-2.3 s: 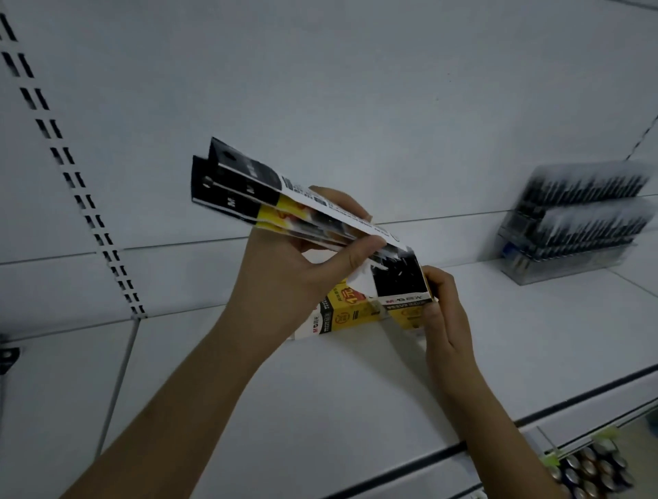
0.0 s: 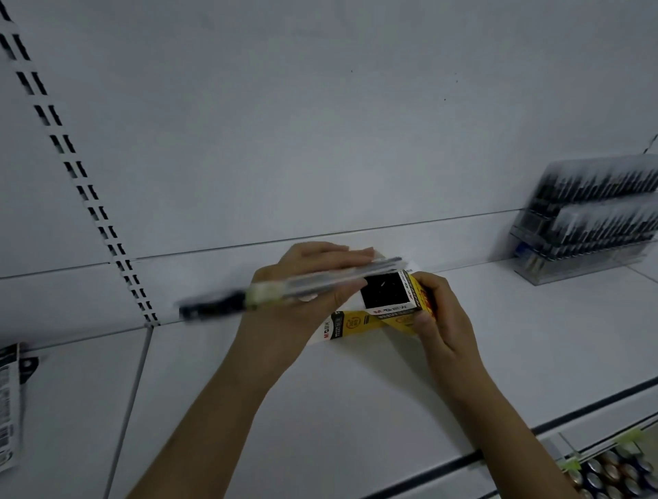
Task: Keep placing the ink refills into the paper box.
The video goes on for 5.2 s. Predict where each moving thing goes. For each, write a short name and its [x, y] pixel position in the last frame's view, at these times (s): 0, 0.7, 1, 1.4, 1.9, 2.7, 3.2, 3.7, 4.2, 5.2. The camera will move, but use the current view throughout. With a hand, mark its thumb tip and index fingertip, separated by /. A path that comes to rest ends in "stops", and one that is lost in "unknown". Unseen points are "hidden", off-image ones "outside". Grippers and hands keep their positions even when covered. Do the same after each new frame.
yellow paper refill box: [405, 300] [405, 300] [399, 303] [399, 306] [399, 309] [403, 306] [395, 314] [399, 317] [397, 322] [390, 328]
bunch of packaged ink refills: [293, 287] [302, 290] [283, 288] [277, 285] [309, 290] [328, 290] [336, 295] [335, 307] [333, 309] hidden
left hand: [366, 278]/[379, 249] [362, 284]/[369, 264] [338, 288]/[336, 275] [328, 288]/[326, 279] [344, 296]/[338, 280] [339, 309]/[336, 269] [330, 309]/[319, 283] [331, 312]/[333, 294] [321, 309]/[323, 299] [338, 323]/[358, 305]
right hand: [422, 300]/[404, 273] [421, 297]/[406, 272] [406, 305]/[395, 278] [404, 308]/[391, 281] [393, 314]/[389, 282] [402, 312]/[395, 279] [390, 319]/[387, 284] [386, 322]/[384, 289] [384, 326]/[383, 293] [368, 334]/[371, 299]

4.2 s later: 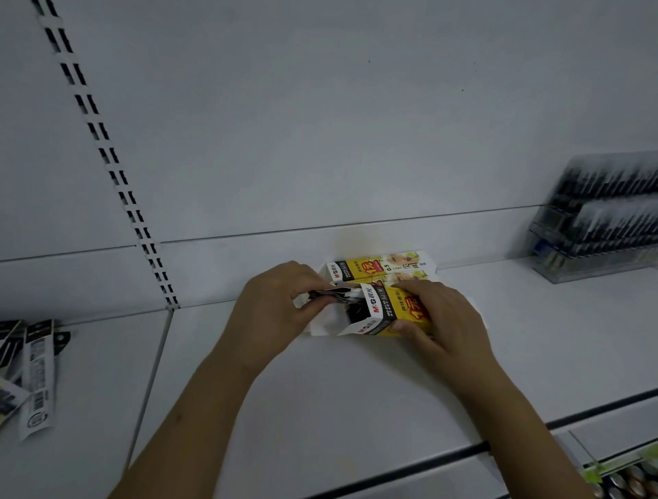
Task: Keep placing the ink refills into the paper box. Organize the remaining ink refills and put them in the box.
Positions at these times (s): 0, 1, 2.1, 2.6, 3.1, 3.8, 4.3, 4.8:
yellow paper refill box: [407, 308] [400, 314] [382, 329] [287, 347] hidden hidden hidden hidden
left hand: [333, 294]/[335, 285] [350, 308]/[370, 291] [272, 298]/[273, 282] [115, 372]/[134, 351] outside outside outside outside
right hand: [395, 311]/[394, 282] [378, 320]/[383, 288] [375, 326]/[360, 291] [71, 234]/[76, 198] outside outside outside outside

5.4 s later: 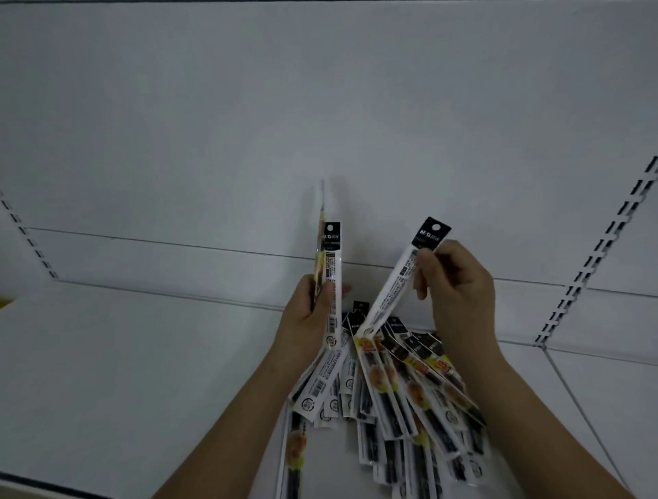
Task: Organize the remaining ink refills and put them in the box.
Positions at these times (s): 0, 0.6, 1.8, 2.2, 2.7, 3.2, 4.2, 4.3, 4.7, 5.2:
bunch of packaged ink refills: [329, 280] [367, 289] [349, 294] [365, 294] [360, 293] [354, 285] outside outside outside outside
left hand: [331, 280]/[342, 280] [380, 328]/[378, 303] [361, 302]/[379, 308] [379, 325]/[374, 339] [376, 312]/[385, 286] [363, 328]/[350, 330] outside outside outside outside
right hand: [420, 253]/[413, 260] [392, 270]/[393, 228] [405, 269]/[399, 283] [374, 283]/[380, 250] [341, 294]/[350, 255] [333, 292]/[349, 284] outside outside outside outside

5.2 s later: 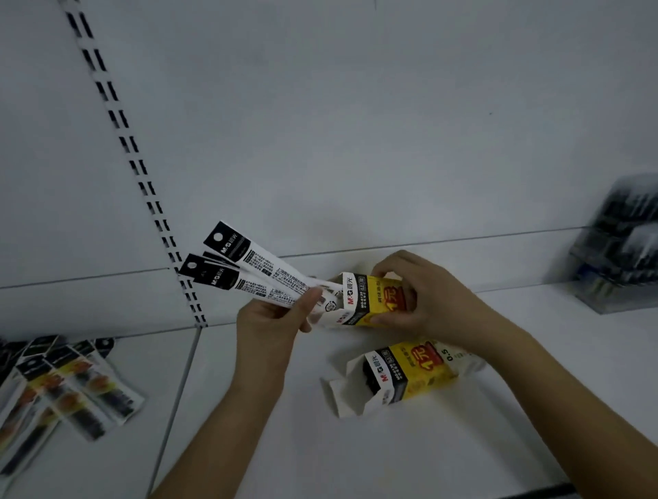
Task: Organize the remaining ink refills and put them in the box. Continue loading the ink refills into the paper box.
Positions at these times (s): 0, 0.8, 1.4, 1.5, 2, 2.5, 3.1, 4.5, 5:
yellow paper refill box: [389, 298] [416, 280] [428, 275] [429, 274] [437, 275] [431, 277] [379, 326] hidden hidden
bunch of packaged ink refills: [265, 277] [344, 249] [380, 252] [377, 258] hidden hidden hidden hidden hidden
left hand: [317, 291]/[315, 300] [388, 276]/[380, 258] [375, 261]/[357, 222] [360, 247]/[357, 229] [421, 286]/[413, 266] [377, 288]/[376, 262] [312, 384]/[321, 364] outside outside
right hand: [369, 318]/[370, 280] [387, 296]/[408, 258] [402, 286]/[424, 249] [401, 286]/[423, 248] [407, 287]/[432, 248] [402, 289]/[419, 247] [359, 340]/[348, 306] outside outside

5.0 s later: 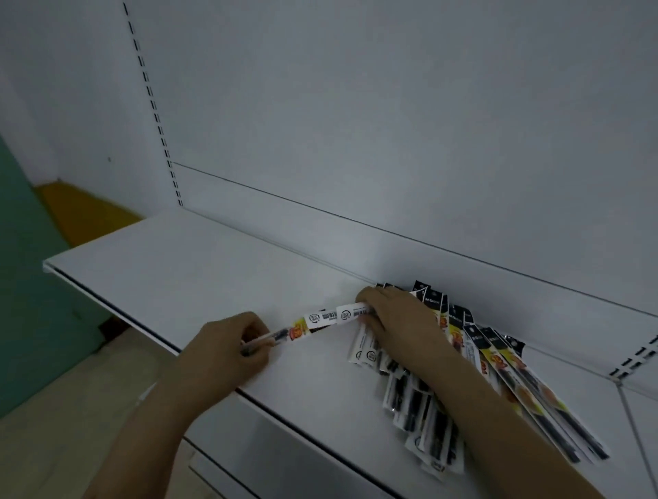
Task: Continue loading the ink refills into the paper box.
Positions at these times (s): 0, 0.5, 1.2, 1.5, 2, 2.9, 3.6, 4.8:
bunch of packaged ink refills: [293, 332] [353, 297] [292, 280] [292, 282] [307, 283] [474, 293] outside outside
left hand: [268, 345]/[270, 343] [347, 306]/[354, 319] [312, 308]/[313, 278] [312, 309]/[317, 287] [323, 309]/[326, 297] [512, 309]/[506, 342] outside outside
right hand: [359, 313]/[363, 308] [347, 318]/[342, 304] [358, 322]/[354, 319] [371, 291]/[359, 285] [366, 295]/[346, 266] [565, 333]/[552, 301] outside outside

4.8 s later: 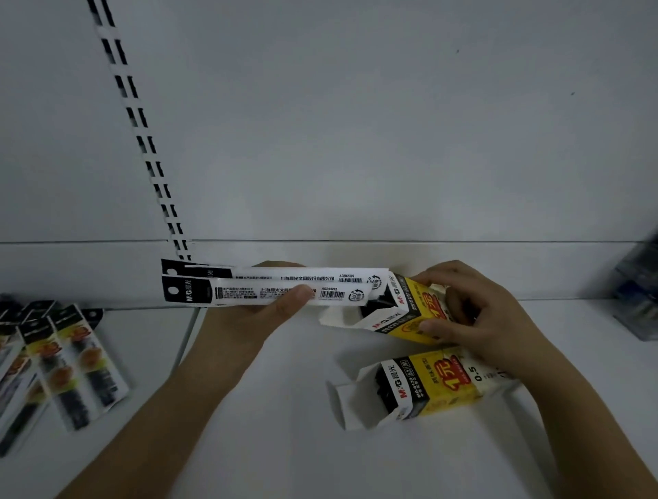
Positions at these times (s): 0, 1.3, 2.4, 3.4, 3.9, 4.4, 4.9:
yellow paper refill box: [424, 310] [407, 331] [407, 332] [410, 338] [425, 334] [422, 345] hidden
bunch of packaged ink refills: [276, 286] [288, 304] [333, 332] hidden hidden hidden hidden
left hand: [317, 287]/[313, 277] [329, 323]/[340, 304] [348, 356]/[339, 311] [349, 337]/[346, 331] [345, 333]/[352, 335] [329, 319]/[325, 323] [5, 395]/[18, 387]
right hand: [422, 323]/[411, 282] [407, 339]/[388, 297] [404, 338]/[388, 298] [397, 348]/[385, 303] [404, 345]/[394, 297] [416, 291]/[407, 287] outside

